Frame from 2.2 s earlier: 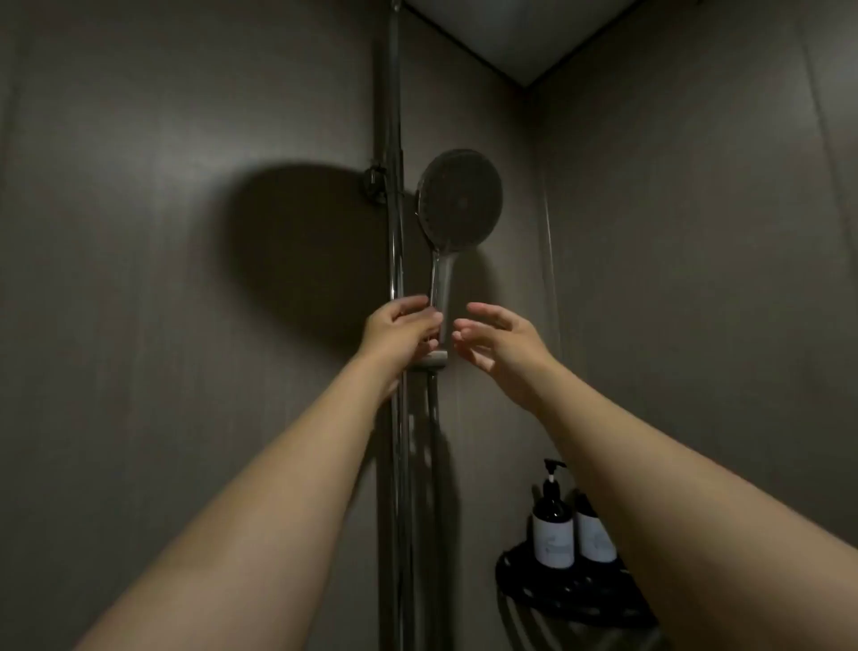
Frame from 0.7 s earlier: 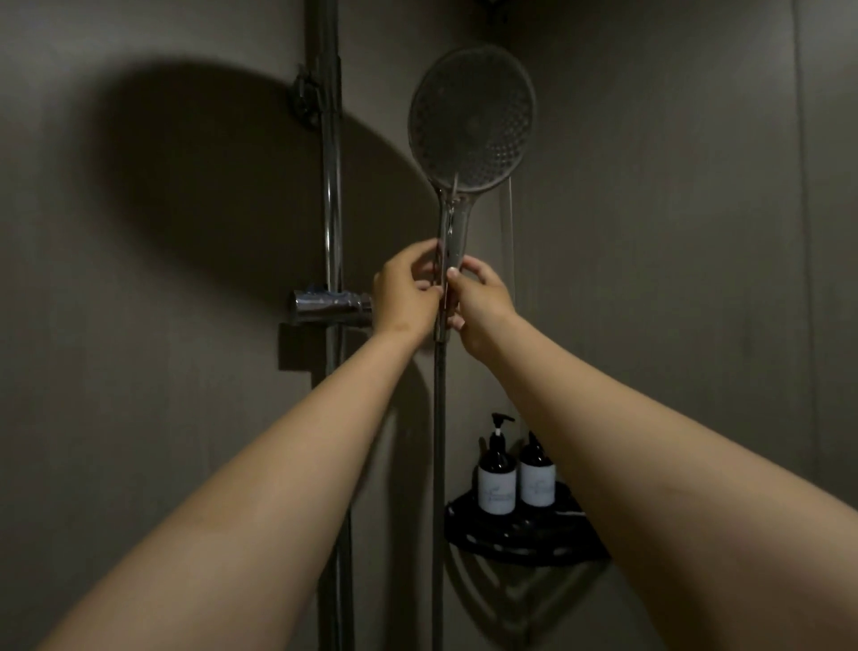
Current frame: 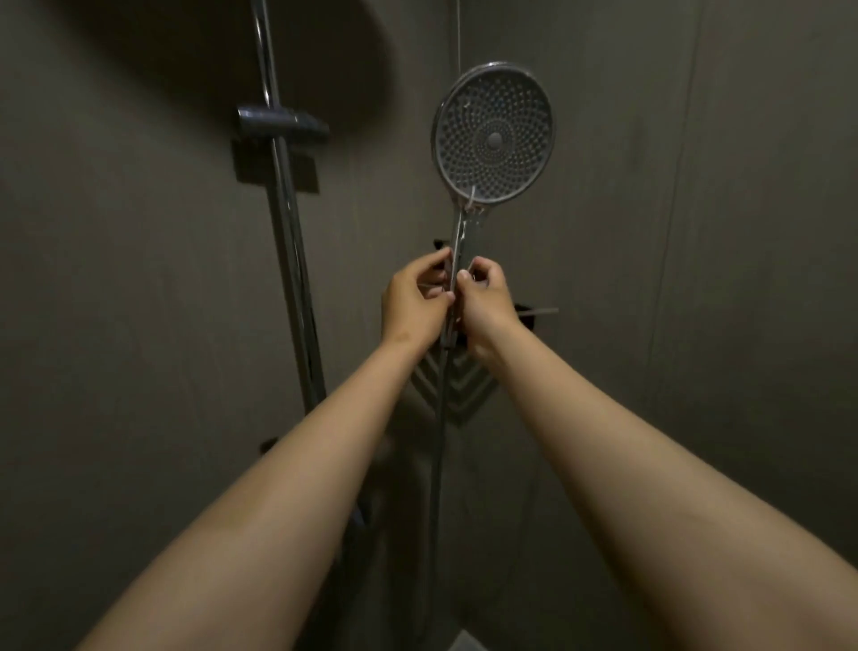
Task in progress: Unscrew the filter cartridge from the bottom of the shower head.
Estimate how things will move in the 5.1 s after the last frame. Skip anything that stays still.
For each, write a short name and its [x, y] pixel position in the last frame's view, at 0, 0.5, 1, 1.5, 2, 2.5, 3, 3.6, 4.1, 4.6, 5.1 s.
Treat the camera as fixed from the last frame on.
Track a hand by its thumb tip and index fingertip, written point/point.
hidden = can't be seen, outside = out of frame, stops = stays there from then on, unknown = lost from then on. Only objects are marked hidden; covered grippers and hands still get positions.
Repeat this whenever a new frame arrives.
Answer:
chrome handheld shower head: [487, 161] [582, 325] [627, 452] [683, 574] outside outside outside outside outside outside outside
metal shower hose with chrome end connector: [448, 338] [514, 503] [537, 623] outside outside outside outside outside outside outside outside
left hand: [450, 298]/[448, 252] [520, 458]/[516, 402] [546, 584]/[549, 517] outside/[574, 624] outside outside outside outside outside outside outside
right hand: [462, 277]/[464, 262] [532, 437]/[540, 404] [561, 553]/[578, 515] outside/[614, 623] outside outside outside outside outside outside outside

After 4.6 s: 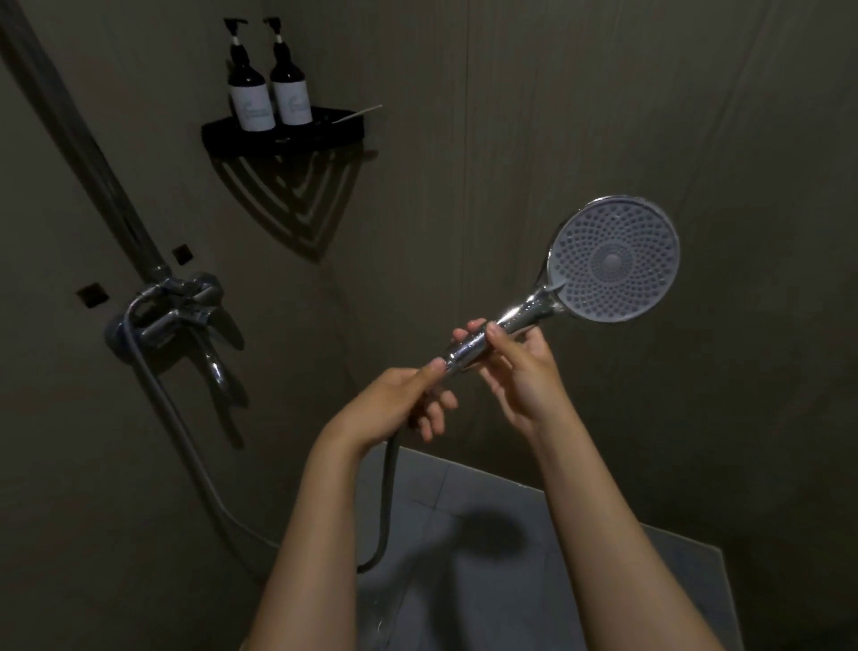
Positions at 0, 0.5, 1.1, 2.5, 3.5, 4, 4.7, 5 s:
chrome handheld shower head: [589, 274] [613, 281] [624, 291] [615, 284] [618, 287] [618, 293] [610, 284] [610, 277]
metal shower hose with chrome end connector: [434, 372] [433, 353] [442, 355] [434, 359] [443, 357] [441, 358] [442, 357] [430, 365]
left hand: [449, 363]/[453, 401] [438, 355]/[443, 352] [451, 361]/[448, 349] [450, 362]/[439, 339] [442, 355]/[447, 377] [444, 364]/[445, 372] [441, 352]/[447, 377] [448, 367]/[443, 353]
right hand: [484, 326]/[495, 319] [487, 317]/[504, 309] [501, 320]/[516, 310] [491, 322]/[507, 311] [496, 322]/[510, 310] [496, 323]/[510, 314] [493, 321]/[507, 311] [486, 320]/[505, 311]

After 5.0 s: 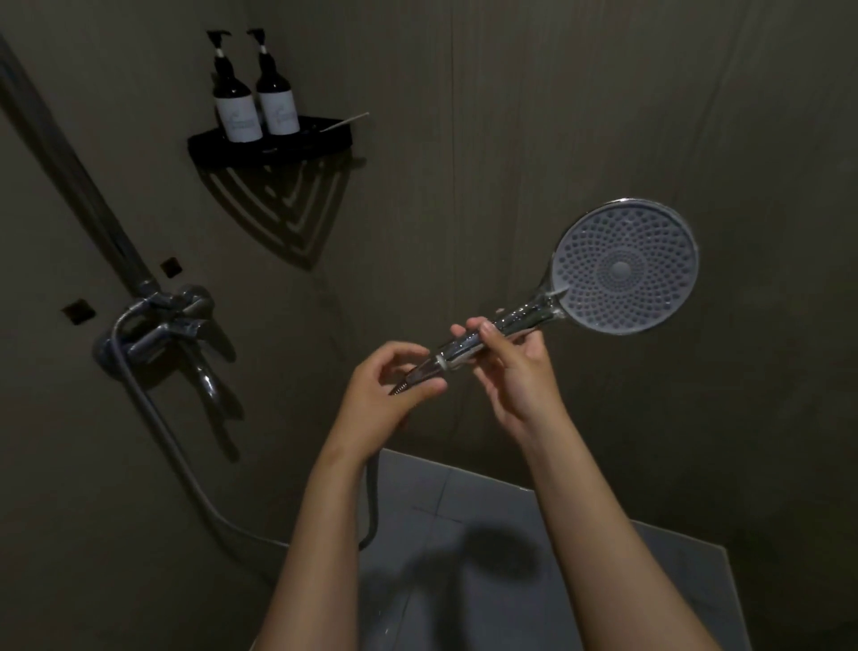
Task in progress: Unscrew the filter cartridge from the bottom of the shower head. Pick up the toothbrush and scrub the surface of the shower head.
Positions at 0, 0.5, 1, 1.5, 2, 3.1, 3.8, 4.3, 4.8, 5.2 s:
chrome handheld shower head: [598, 279] [596, 279] [596, 282] [596, 280] [627, 287] [577, 239] [498, 234] [479, 235] [470, 223] [474, 205]
metal shower hose with chrome end connector: [420, 373] [427, 379] [424, 373] [414, 375] [410, 366] [403, 354] [407, 348] [410, 347] [417, 344] [419, 336]
left hand: [437, 375]/[432, 361] [427, 363]/[440, 374] [427, 371]/[433, 386] [432, 380]/[430, 376] [406, 363]/[414, 386] [404, 354]/[407, 367] [439, 356]/[439, 356] [454, 373]/[449, 331] [464, 360]/[457, 341] [477, 341]/[443, 339]
right hand: [475, 326]/[494, 316] [476, 330]/[492, 317] [478, 330]/[497, 320] [476, 328]/[492, 313] [500, 318]/[518, 308] [477, 323]/[492, 305] [447, 342]/[452, 319] [427, 350]/[434, 322] [442, 324]/[440, 327] [476, 307]/[457, 296]

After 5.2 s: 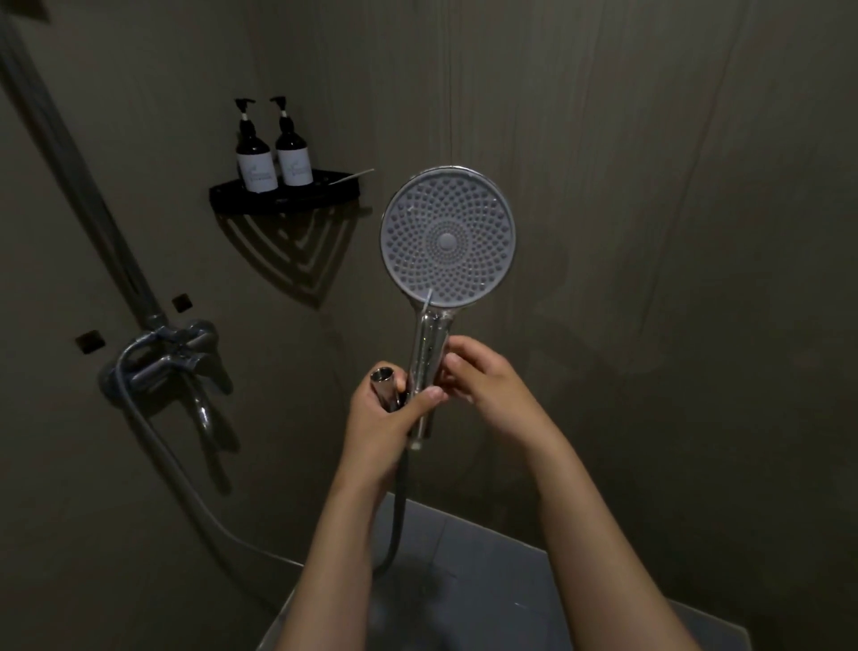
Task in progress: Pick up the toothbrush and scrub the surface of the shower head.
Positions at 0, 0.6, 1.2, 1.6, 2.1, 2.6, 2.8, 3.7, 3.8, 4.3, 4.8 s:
chrome handheld shower head: [442, 263] [353, 210] [311, 126] [255, 77] [246, 54] [260, 76] [258, 81] [315, 42] [327, 44] [397, 209] [331, 363]
metal shower hose with chrome end connector: [383, 384] [356, 329] [310, 238] [261, 179] [250, 141] [259, 152] [259, 154] [263, 144] [276, 158] [343, 339] [335, 468]
cream toothbrush with dark bristles: [351, 177] [351, 177] [351, 177] [351, 177] [351, 177] [328, 178] [331, 180] [357, 133] [375, 147] [457, 306] [469, 421]
left hand: [441, 392]/[406, 389] [399, 323]/[390, 324] [349, 234]/[339, 233] [293, 174]/[293, 173] [277, 138]/[267, 132] [283, 149]/[277, 148] [285, 153]/[271, 154] [312, 157]/[288, 143] [326, 167]/[296, 161] [403, 339]/[365, 336] [390, 478]/[387, 434]
right hand: [444, 358]/[427, 346] [470, 315]/[454, 299] [394, 229]/[384, 211] [343, 181]/[331, 165] [316, 156]/[308, 141] [338, 167]/[341, 165] [343, 174]/[349, 169] [364, 141]/[352, 140] [381, 156]/[368, 155] [460, 315]/[444, 315] [467, 425]/[449, 423]

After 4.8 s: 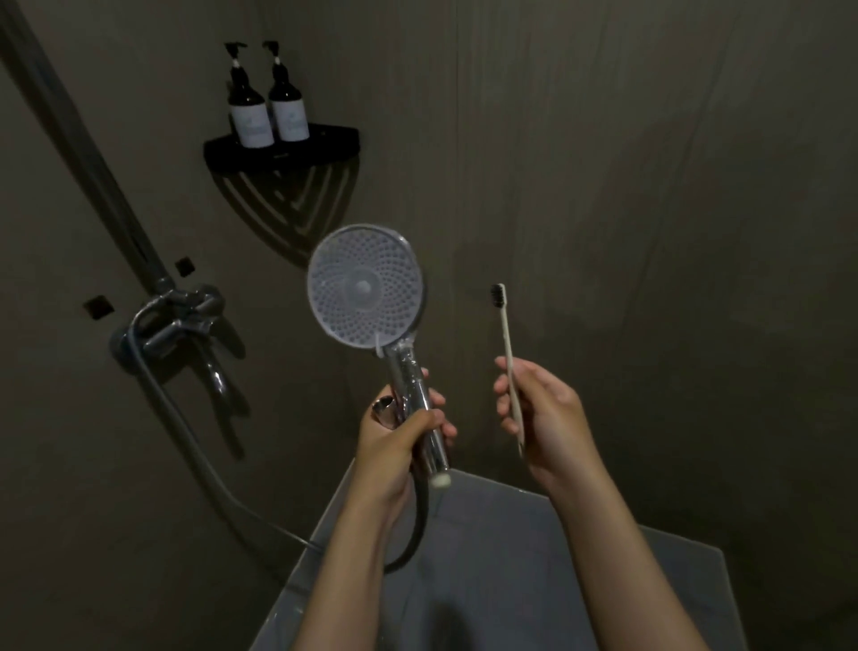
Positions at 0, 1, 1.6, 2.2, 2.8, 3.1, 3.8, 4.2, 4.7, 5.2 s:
chrome handheld shower head: [374, 310] [419, 291] [485, 309] [464, 302] [472, 299] [468, 245] [492, 242] [487, 246] [509, 242] [492, 241]
metal shower hose with chrome end connector: [385, 409] [401, 383] [425, 392] [406, 388] [415, 384] [409, 362] [418, 365] [413, 371] [423, 369] [421, 366]
cream toothbrush with dark bristles: [509, 360] [512, 325] [536, 330] [528, 332] [519, 314] [558, 265] [536, 237] [552, 208] [452, 256] [479, 249]
left hand: [438, 416]/[433, 376] [454, 386]/[435, 361] [472, 400]/[460, 355] [461, 392]/[446, 353] [473, 386]/[454, 348] [470, 363]/[451, 316] [481, 369]/[462, 315] [476, 376]/[458, 319] [485, 376]/[469, 320] [483, 368]/[467, 319]
right hand: [508, 364]/[492, 363] [518, 338]/[502, 338] [542, 351]/[533, 347] [538, 356]/[533, 355] [531, 338]/[525, 334] [567, 296]/[562, 286] [556, 272]/[552, 257] [568, 245]/[562, 232] [477, 284]/[470, 274] [499, 280]/[489, 272]

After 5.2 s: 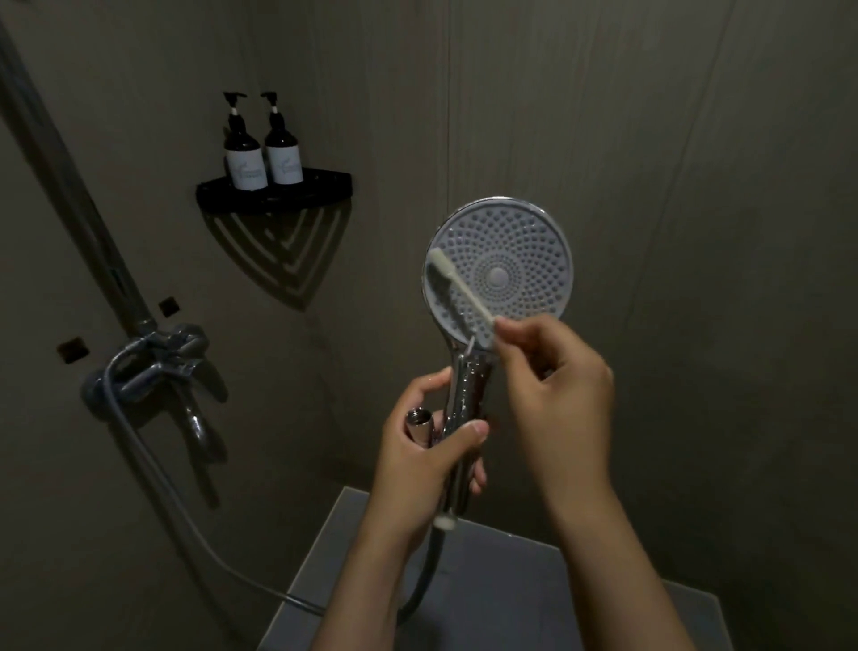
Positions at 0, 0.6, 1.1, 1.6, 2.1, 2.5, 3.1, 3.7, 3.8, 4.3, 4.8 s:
chrome handheld shower head: [491, 297] [477, 305] [473, 303] [472, 308] [459, 312] [476, 307] [454, 307] [442, 303] [441, 300] [438, 306] [437, 310]
metal shower hose with chrome end connector: [418, 424] [409, 428] [408, 424] [407, 429] [400, 429] [406, 425] [397, 429] [389, 423] [388, 423] [382, 426] [377, 428]
cream toothbrush with dark bristles: [476, 302] [445, 318] [464, 315] [497, 308] [488, 326] [445, 374] [465, 366] [468, 371] [479, 354] [495, 353] [496, 361]
left hand: [483, 426]/[466, 375] [473, 427]/[453, 382] [473, 423]/[452, 376] [476, 424]/[452, 375] [467, 424]/[440, 378] [469, 420]/[452, 381] [469, 422]/[435, 381] [448, 413]/[424, 375] [450, 414]/[425, 374] [451, 421]/[423, 377] [439, 422]/[418, 381]
right hand: [500, 338]/[490, 331] [469, 348]/[463, 341] [487, 350]/[478, 342] [515, 346]/[507, 341] [509, 357]/[501, 356] [470, 399]/[465, 399] [490, 385]/[487, 388] [494, 389]/[489, 393] [501, 380]/[497, 380] [522, 379]/[514, 378] [522, 385]/[514, 384]

